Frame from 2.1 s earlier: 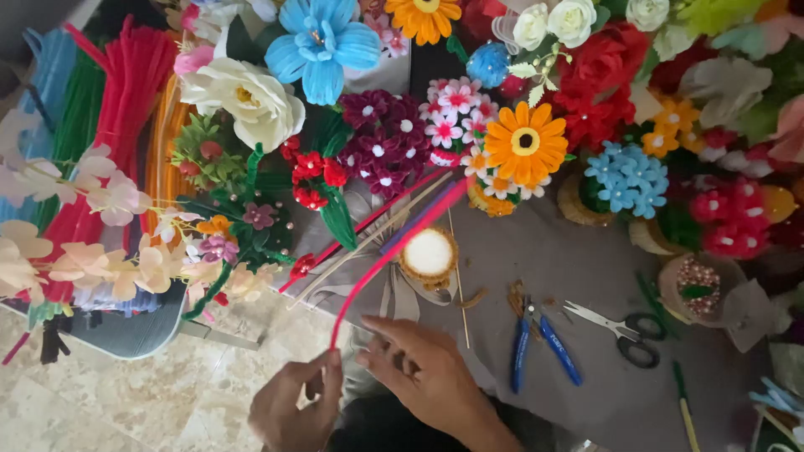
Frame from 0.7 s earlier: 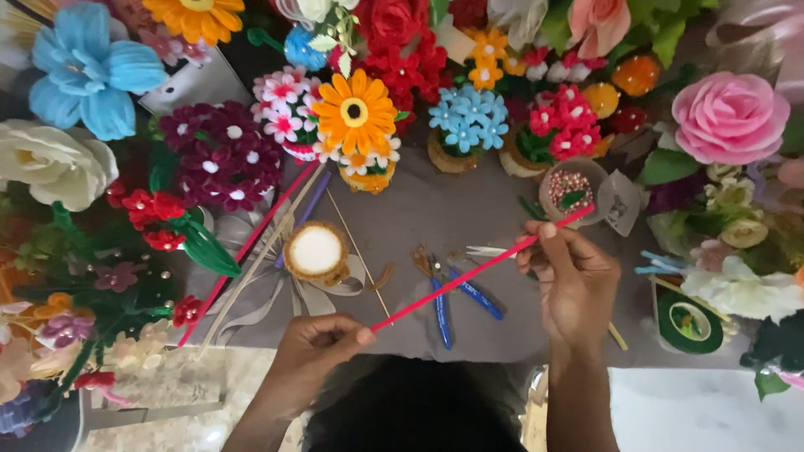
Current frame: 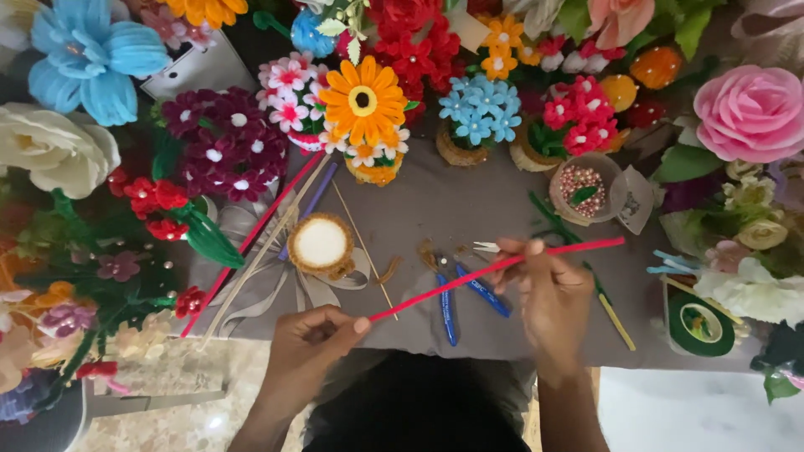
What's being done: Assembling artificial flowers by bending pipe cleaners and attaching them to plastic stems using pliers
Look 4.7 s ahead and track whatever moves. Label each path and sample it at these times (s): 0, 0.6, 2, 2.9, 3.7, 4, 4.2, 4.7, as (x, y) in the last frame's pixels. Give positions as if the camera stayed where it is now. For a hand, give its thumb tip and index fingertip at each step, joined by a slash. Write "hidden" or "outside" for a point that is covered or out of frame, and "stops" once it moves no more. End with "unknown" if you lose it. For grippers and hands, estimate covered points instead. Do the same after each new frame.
red pipe cleaner: (492, 267) (498, 244) (489, 201) (474, 200) (475, 196) stops
left hand: (366, 320)/(359, 343) (415, 283)/(402, 233) (500, 220)/(505, 216) (482, 204)/(484, 202) (482, 209)/(487, 207) (479, 203)/(484, 203) (481, 201)/(480, 200) (481, 199)/(480, 198)
right hand: (532, 243)/(501, 259) (578, 230)/(536, 235) (499, 255)/(516, 296) (476, 261)/(494, 232) (481, 255)/(502, 230) (482, 254)/(504, 235) (483, 253)/(505, 232) (481, 254)/(498, 236)

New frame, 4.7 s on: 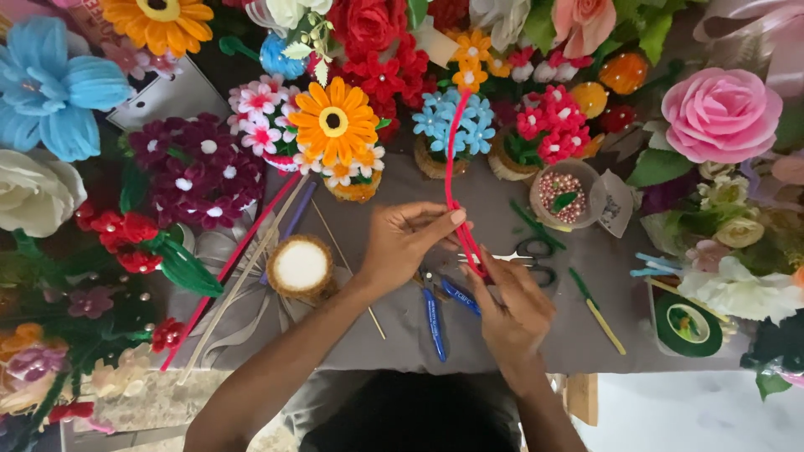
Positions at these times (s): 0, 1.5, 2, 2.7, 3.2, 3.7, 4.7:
red pipe cleaner: (452, 207) (477, 232) (467, 252) (466, 241) (464, 242) (455, 232) (477, 275)
left hand: (462, 214)/(462, 212) (487, 249)/(486, 235) (474, 235)/(474, 220) (466, 217)/(462, 201) (466, 215)/(462, 207) (468, 219)/(468, 213) (488, 263)/(492, 255)
right hand: (467, 268)/(482, 250) (504, 229)/(498, 206) (488, 224)/(489, 215) (474, 214)/(479, 206) (468, 214)/(473, 206) (519, 206)/(520, 192) (496, 210)/(490, 221)

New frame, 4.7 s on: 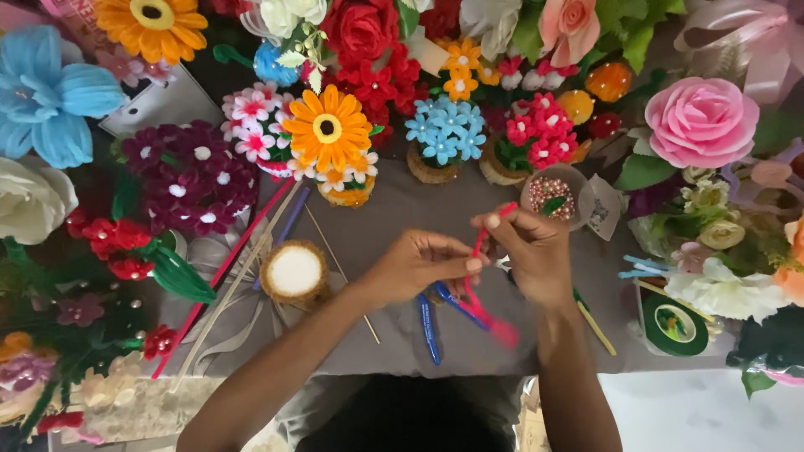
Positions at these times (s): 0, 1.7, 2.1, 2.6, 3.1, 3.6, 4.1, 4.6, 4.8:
red pipe cleaner: (470, 279) (454, 241) (463, 247) (464, 234) (467, 238) (469, 242) (468, 241) (448, 217) (446, 217)
left hand: (480, 266)/(484, 259) (458, 228)/(465, 226) (462, 237)/(464, 218) (471, 239)/(469, 225) (468, 248)/(467, 234) (471, 256)/(471, 242) (472, 251)/(471, 243) (452, 225)/(458, 223) (451, 225)/(456, 224)
right hand: (488, 215)/(482, 226) (469, 294)/(485, 270) (482, 270)/(471, 278) (472, 261)/(460, 274) (464, 261)/(461, 301) (464, 266)/(472, 307) (468, 267)/(479, 301) (474, 267)/(477, 256) (476, 262)/(468, 265)

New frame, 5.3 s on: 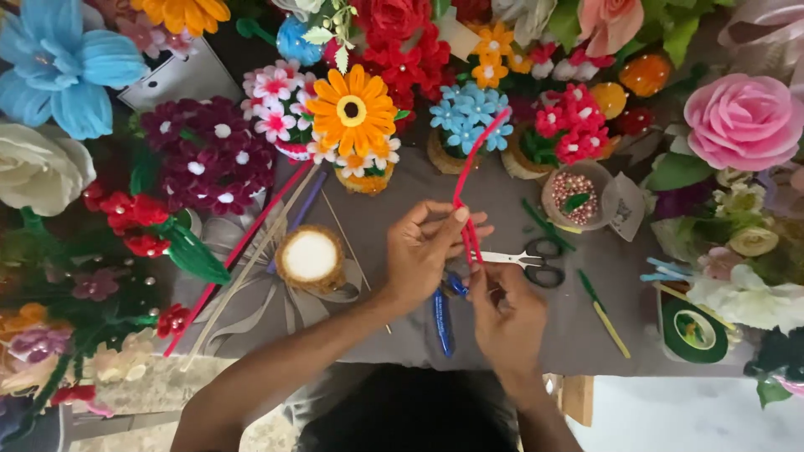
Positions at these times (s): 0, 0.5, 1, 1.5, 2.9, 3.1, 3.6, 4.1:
red pipe cleaner: (459, 207) (455, 207) (458, 209) (461, 211) (471, 207) (476, 213) stops
left hand: (464, 214)/(464, 218) (461, 212)/(458, 217) (464, 214)/(459, 219) (467, 219)/(464, 223) (476, 224)/(484, 212) (485, 234)/(492, 221) stops
right hand: (479, 269)/(475, 273) (478, 274)/(496, 251) (476, 277)/(492, 253) (477, 280)/(489, 259) (486, 279)/(486, 267) stops

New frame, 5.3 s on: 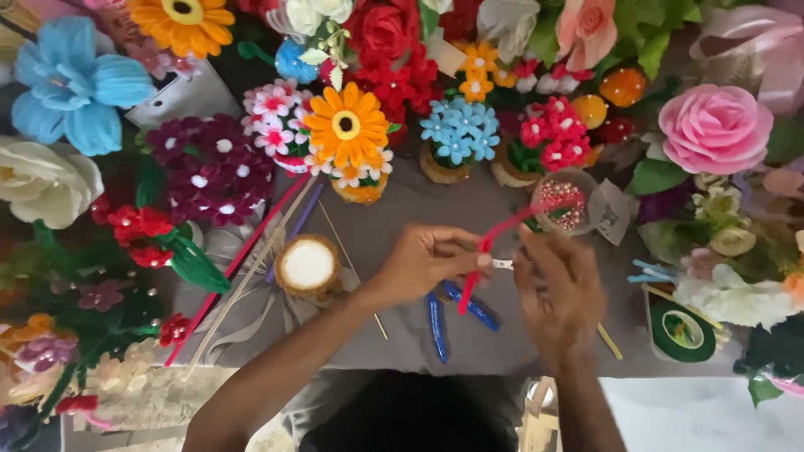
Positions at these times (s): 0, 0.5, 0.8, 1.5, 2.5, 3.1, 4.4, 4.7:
red pipe cleaner: (482, 251) (472, 267) (463, 258) (465, 266) (458, 254) (459, 243) (465, 235) (462, 236)
left hand: (488, 259)/(494, 248) (489, 257)/(496, 238) (487, 252)/(487, 237) (485, 250)/(488, 239) (473, 227)/(474, 219) (465, 214)/(462, 206) (477, 210)/(474, 196) (481, 217)/(479, 211)
right hand: (520, 254)/(524, 235) (508, 240)/(508, 234) (500, 240)/(496, 235) (494, 241)/(493, 236) (475, 246)/(486, 235) (457, 246)/(467, 242) (471, 252)/(471, 250) (471, 254)/(470, 253)

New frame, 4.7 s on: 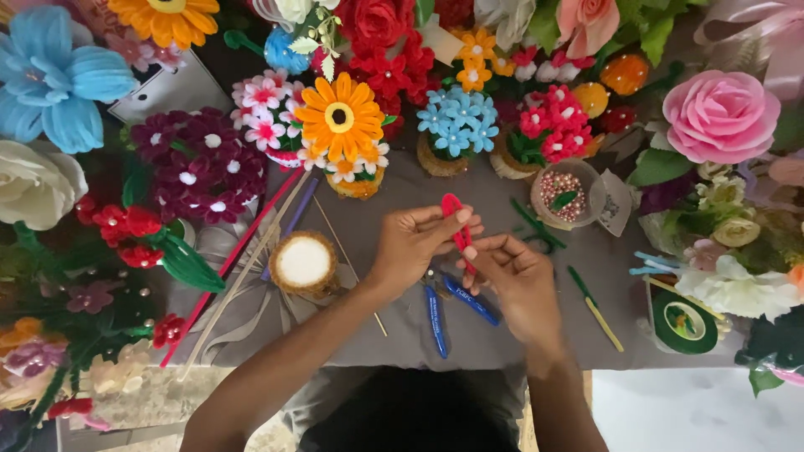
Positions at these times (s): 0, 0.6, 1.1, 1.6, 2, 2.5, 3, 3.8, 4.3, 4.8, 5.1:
left hand: (479, 211)/(477, 205) (455, 197)/(457, 188) (454, 199)/(456, 191) (458, 201)/(460, 193) (474, 217)/(474, 187) (472, 216)/(476, 200) (470, 212)/(471, 202) (473, 222)/(481, 215) (464, 207)/(471, 203) (468, 209)/(476, 209) (469, 207)/(475, 202)
right hand: (469, 249)/(469, 247) (460, 270)/(477, 236) (465, 256)/(469, 245) (472, 256)/(473, 252) (486, 261)/(485, 263) (491, 268)/(486, 271) (489, 270)/(486, 271) (484, 265)/(492, 254) (478, 264)/(492, 240) (487, 259)/(488, 253) (485, 264)/(484, 262)

